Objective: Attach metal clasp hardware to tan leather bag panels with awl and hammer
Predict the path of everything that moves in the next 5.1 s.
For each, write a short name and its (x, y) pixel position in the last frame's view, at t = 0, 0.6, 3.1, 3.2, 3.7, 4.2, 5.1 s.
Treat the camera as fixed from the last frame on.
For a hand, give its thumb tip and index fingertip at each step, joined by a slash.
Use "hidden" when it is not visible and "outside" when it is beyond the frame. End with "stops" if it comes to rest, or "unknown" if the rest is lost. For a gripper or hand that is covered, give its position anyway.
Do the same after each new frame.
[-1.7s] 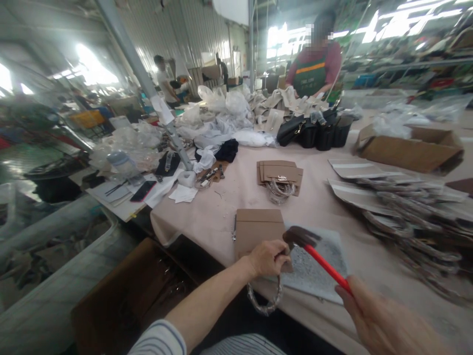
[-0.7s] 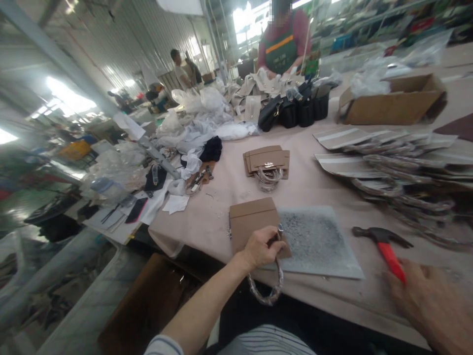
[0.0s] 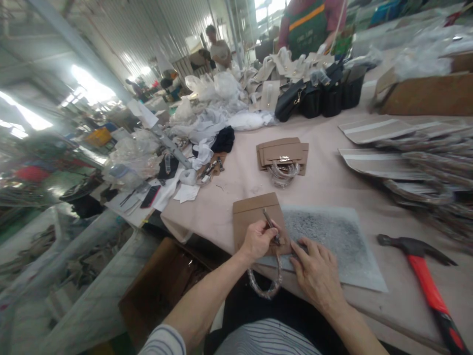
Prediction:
tan leather bag panel with wrapped handle: (257, 221) (263, 225) hidden (284, 226) stops
two-pronged metal punch: (271, 224) (224, 198) (221, 210) stops
left hand: (280, 228)/(279, 229) (232, 206)/(233, 211) (248, 229)/(252, 224) (244, 219)/(242, 216) (241, 225)/(240, 223) (245, 216)/(240, 211) (246, 221)/(243, 218)

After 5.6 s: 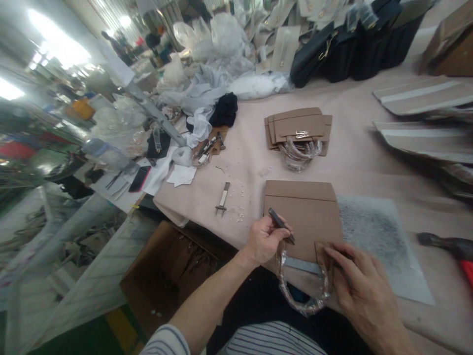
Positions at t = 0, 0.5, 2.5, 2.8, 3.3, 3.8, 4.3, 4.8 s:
tan leather bag panel with wrapped handle: (303, 221) (305, 232) hidden (305, 235) (305, 235) (309, 233) stops
flat dark steel chisel punch: (281, 226) (284, 239) (276, 239) (276, 241) (281, 246) (282, 239) (290, 242) (296, 246)
left hand: (291, 231)/(284, 224) (295, 243)/(285, 235) (290, 240)/(280, 234) (288, 245)/(279, 237) (294, 252)/(290, 250) (296, 245)/(288, 241) (305, 249)/(298, 246) (308, 257)/(306, 255)
right hand: (336, 266)/(323, 249) (340, 291)/(318, 286) unknown

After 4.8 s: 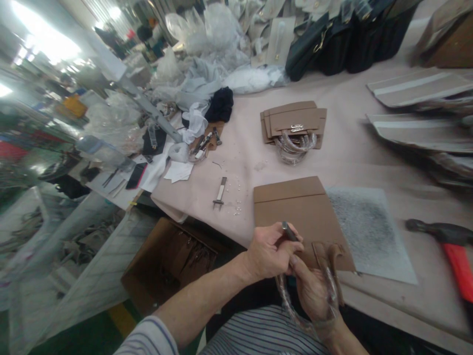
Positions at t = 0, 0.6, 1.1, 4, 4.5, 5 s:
red-handled claw hammer: (458, 262) (458, 262) (458, 262) hidden hidden (346, 236)
tan leather bag panel with wrapped handle: (302, 221) (300, 216) (300, 215) (285, 209) (290, 215) (290, 215)
flat dark steel chisel punch: (290, 234) (273, 216) (272, 221) (284, 232) (288, 227) (288, 231)
left hand: (302, 244)/(300, 242) (286, 219)/(278, 217) (283, 223)/(276, 220) (293, 238)/(290, 234) stops
right hand: (290, 254)/(287, 262) (287, 242)/(285, 257) (288, 246)/(286, 262) unknown

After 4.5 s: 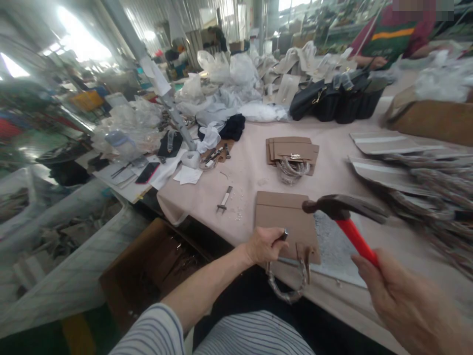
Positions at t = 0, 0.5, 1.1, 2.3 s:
red-handled claw hammer: hidden (324, 228) (314, 220) (315, 218)

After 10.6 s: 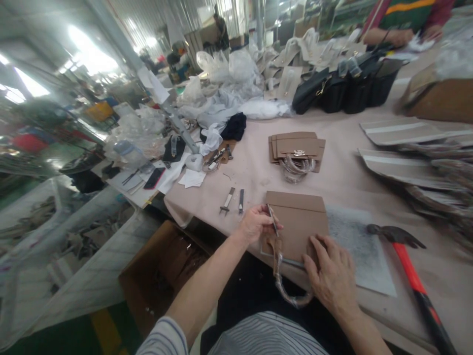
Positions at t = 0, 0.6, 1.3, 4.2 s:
thin metal awl: (273, 219) (290, 230) (291, 234) (299, 242)
left hand: (275, 220)/(271, 214) (300, 232)/(289, 224) (298, 235)/(295, 237) (303, 248)/(302, 247)
right hand: (308, 253)/(311, 238) (309, 253)/(311, 239) (309, 253)/(312, 239) (324, 261)/(326, 244)

